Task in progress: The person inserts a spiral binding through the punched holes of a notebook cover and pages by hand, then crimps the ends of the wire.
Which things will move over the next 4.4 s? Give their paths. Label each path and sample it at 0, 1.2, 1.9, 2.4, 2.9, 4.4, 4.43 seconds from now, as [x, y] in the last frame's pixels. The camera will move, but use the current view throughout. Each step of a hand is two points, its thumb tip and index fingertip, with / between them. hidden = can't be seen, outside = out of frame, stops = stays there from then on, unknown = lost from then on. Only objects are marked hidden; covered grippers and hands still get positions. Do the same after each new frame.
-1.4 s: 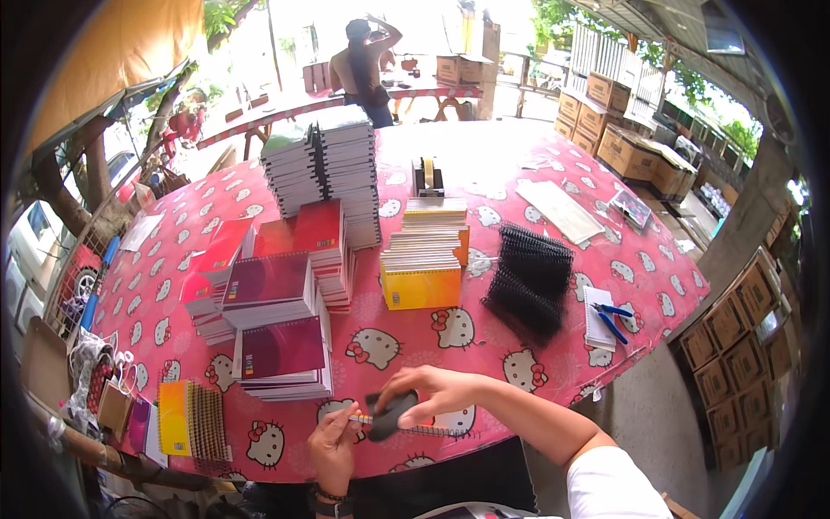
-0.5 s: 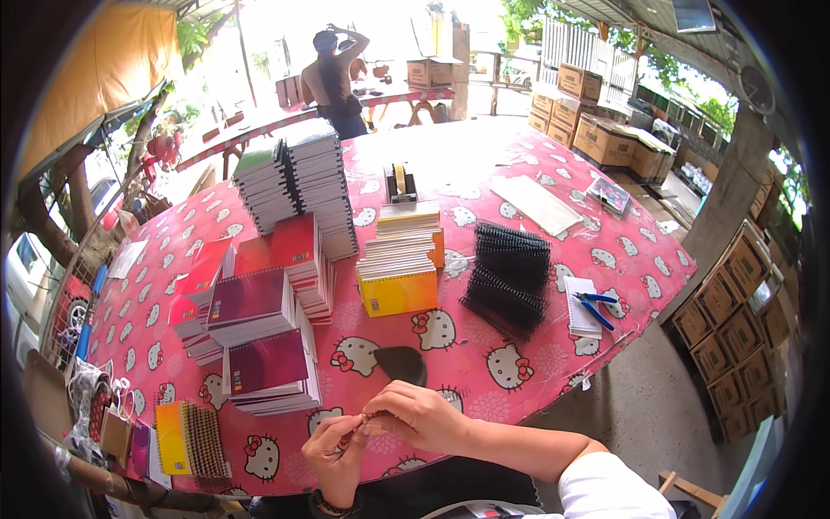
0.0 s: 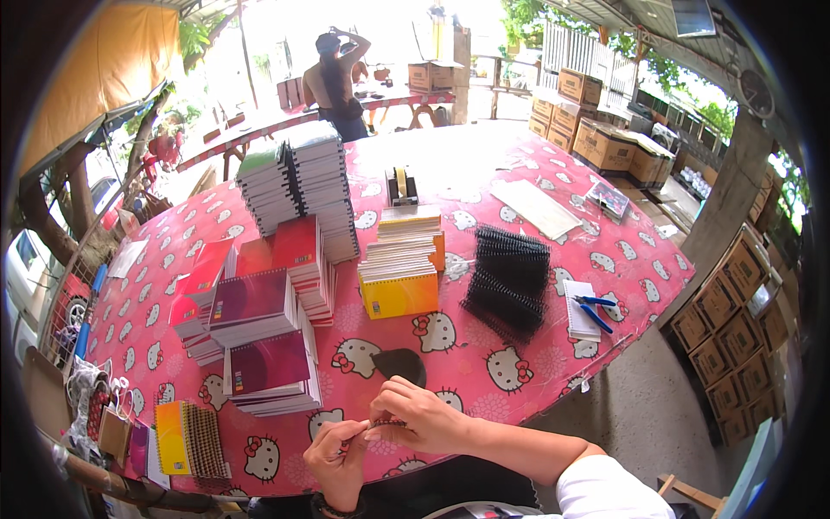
yellow notebook: [372, 429] [203, 442] [174, 429] [168, 438] stops
yellow notebook: [401, 296] [401, 296] [401, 296] [392, 291] [374, 433] [382, 426] [386, 424]
black spiral coil: hidden hidden hidden hidden hidden [473, 319] [469, 349]
left hand: [371, 431]/[361, 423] [178, 446]/[182, 428] [202, 458]/[159, 410] [191, 441]/[164, 421] [370, 443]/[353, 425] [398, 426]/[397, 414] [399, 425]/[398, 413]
right hand: [371, 433]/[374, 413] [367, 415]/[352, 369] [441, 325]/[431, 303] [422, 287]/[424, 281] [393, 412]/[389, 404] [481, 338]/[470, 321] [470, 356]/[460, 340]

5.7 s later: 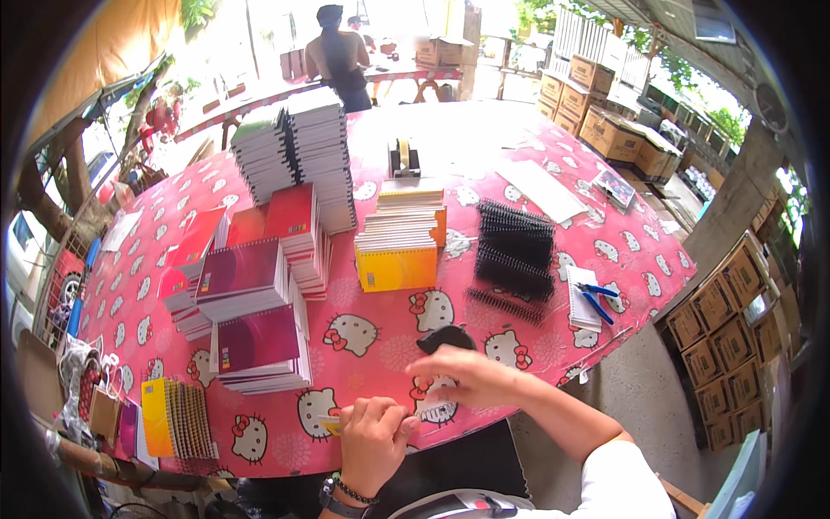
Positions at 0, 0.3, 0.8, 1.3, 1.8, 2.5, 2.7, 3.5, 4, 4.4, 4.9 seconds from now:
black curved rubber pad: [447, 340] [447, 360] [429, 372] [416, 390] [398, 394] [370, 394] [374, 389] [429, 340] stops
yellow notebook: [370, 422] [365, 424] [380, 429] [372, 423] [366, 424] [369, 417] [372, 415] [379, 402] [377, 406] [369, 409] [148, 404]
black spiral coil: [438, 401] [462, 412] [448, 412] [440, 418] [417, 422] [390, 412] [393, 408] [371, 390] [369, 395] [358, 399] [117, 396]
left hand: [418, 421]/[408, 407] [417, 425]/[408, 416] [402, 429]/[391, 420] [392, 425]/[375, 403] [369, 426]/[346, 393] [334, 427]/[331, 409] [340, 426]/[336, 409] [357, 398]/[331, 375] [356, 402]/[329, 390] [354, 405]/[325, 396] [136, 442]/[124, 429]
right hand: [431, 396]/[415, 369] [457, 392]/[434, 348] [450, 399]/[428, 365] [432, 404]/[412, 393] [409, 402]/[401, 390] [382, 410]/[366, 394] [391, 408]/[375, 381] [372, 397]/[357, 379] [365, 410]/[359, 388] [358, 409]/[353, 393] [378, 386]/[365, 325]

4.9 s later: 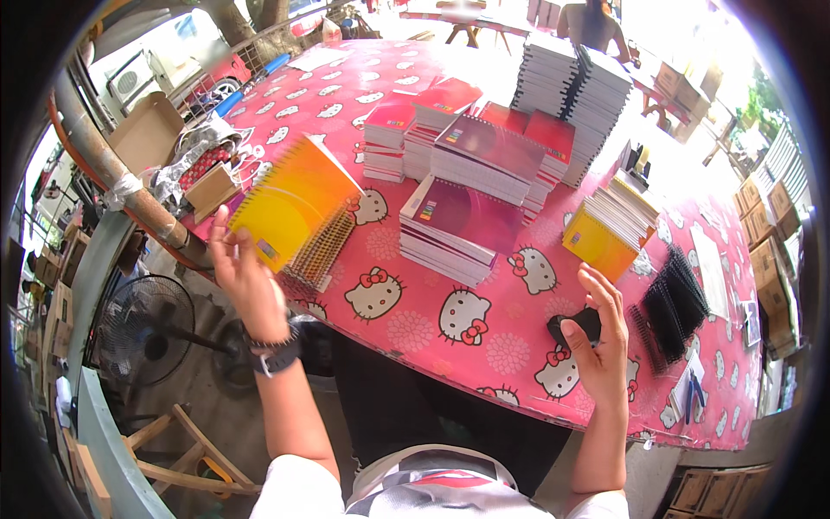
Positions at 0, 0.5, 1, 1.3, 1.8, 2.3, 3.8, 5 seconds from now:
black curved rubber pad: [575, 328] [594, 347] [610, 345] stops
yellow notebook: [294, 202] [284, 222] stops
yellow notebook: [598, 247] [598, 247] [594, 238] [557, 315] [502, 344] [523, 352] [522, 345] [508, 345]
black spiral coil: hidden hidden hidden hidden hidden [643, 335] [582, 358] [560, 403]
left hand: [251, 229]/[242, 210] [247, 245]/[236, 231] [343, 272]/[326, 250] [522, 344]/[515, 312] [498, 351]/[499, 319] [515, 361]/[537, 348] [522, 347]/[530, 337] [543, 385]/[556, 356]
right hand: [553, 330]/[581, 273] [586, 362]/[591, 328] [615, 242]/[620, 234] [593, 329]/[595, 320] [535, 339]/[540, 331] [649, 330]/[661, 318] [568, 361]/[571, 346] [593, 362]/[623, 326]

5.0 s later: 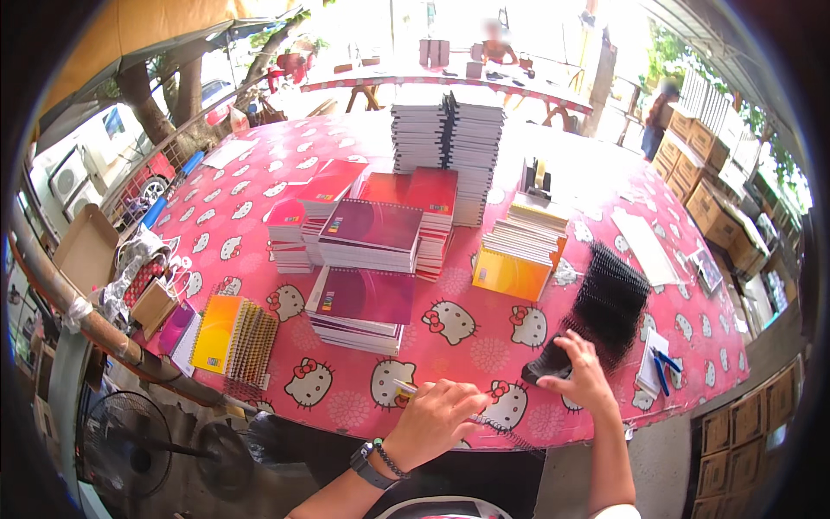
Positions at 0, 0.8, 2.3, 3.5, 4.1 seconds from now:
black curved rubber pad: [547, 362] [520, 388] [470, 386] [495, 347] [495, 347]
black spiral coil: [508, 435] [503, 425] [468, 400] [454, 399] [434, 391]
left hand: [486, 423]/[489, 395] [457, 416]/[451, 403] [414, 390]/[413, 364] [437, 400]/[436, 390] [428, 399]/[414, 380]
right hand: [540, 382]/[560, 339] [540, 404]/[506, 385] [473, 386]/[460, 369] [442, 406]/[448, 386] [455, 391]/[454, 383]

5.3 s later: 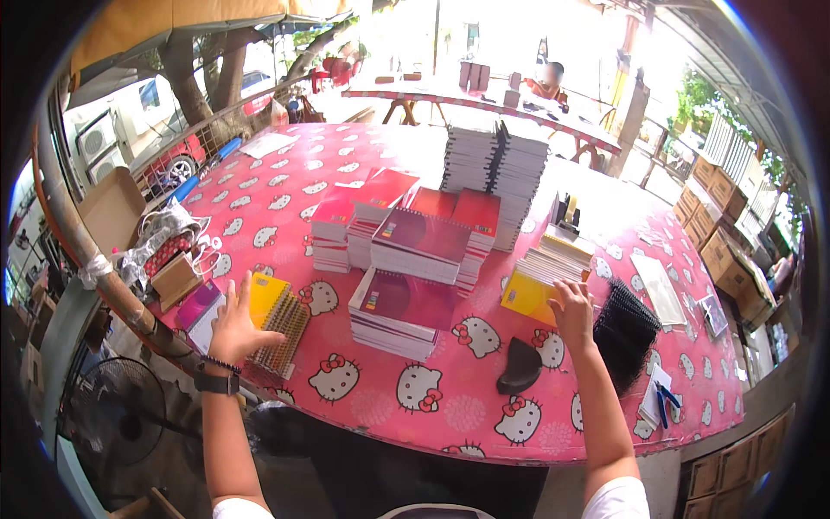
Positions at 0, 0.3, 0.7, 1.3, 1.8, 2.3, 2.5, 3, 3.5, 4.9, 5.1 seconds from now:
yellow notebook: [532, 298] [542, 293] [460, 405] [474, 413] [486, 408] [475, 408] [485, 409] [484, 410] [483, 409] [489, 418] [488, 420]
black spiral coil: hidden hidden hidden hidden [591, 362] [552, 371] [516, 413] [533, 414] [533, 413] [519, 426] [529, 434]
left hand: [279, 339]/[244, 273] [303, 325]/[269, 282] [447, 412]/[440, 387] [460, 423]/[479, 412] [476, 418]/[489, 407] [473, 417]/[484, 406] [481, 417]/[492, 404] [490, 421]/[495, 409] [490, 420]/[495, 409] [490, 429]/[496, 418] [498, 432]/[499, 421]
right hand: [549, 305]/[556, 285] [564, 293]/[568, 287] [490, 412]/[495, 404] [530, 385]/[536, 377] [587, 367]/[594, 358] [555, 386]/[552, 363] [498, 419]/[506, 405] [524, 417]/[518, 396] [521, 417]/[516, 401] [510, 422]/[519, 410] [532, 424]/[540, 412]

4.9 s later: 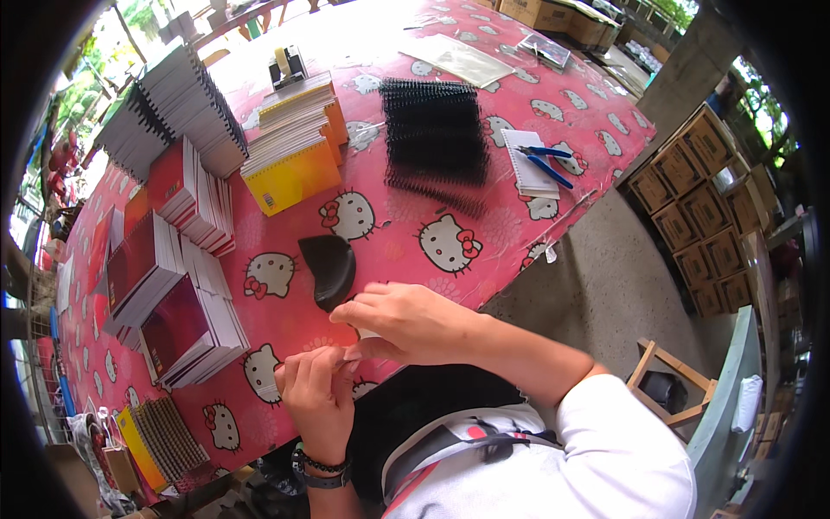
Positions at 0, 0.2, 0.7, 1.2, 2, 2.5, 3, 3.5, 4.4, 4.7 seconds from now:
black curved rubber pad: [329, 269] [329, 269] [329, 269] [349, 286] [363, 325] [348, 324] [368, 256] stops
yellow notebook: [335, 356] [331, 363] [318, 363] [324, 365] [328, 371] [325, 372] [333, 369] [329, 347] [355, 353] [360, 348]
black spiral coil: [366, 341] [377, 349] [410, 351] [399, 346] [392, 352] [378, 357] [351, 345] [345, 341] [435, 294] [424, 301]
left hand: [348, 362]/[339, 351] [355, 361]/[343, 352] [378, 355]/[356, 348] [343, 363]/[329, 362] [345, 371]/[333, 369] [351, 359]/[280, 327] [322, 387]/[302, 375] [343, 361]/[323, 351] [340, 372]/[325, 358] [337, 375]/[323, 360]
right hand: [350, 348]/[350, 325] [374, 332]/[364, 319] [366, 278]/[331, 241] [371, 304]/[350, 273] [367, 350]/[360, 311] [352, 354]/[349, 325] [366, 302]/[345, 265] [350, 342]/[332, 326] [377, 387]/[318, 321] [362, 384]/[313, 327]

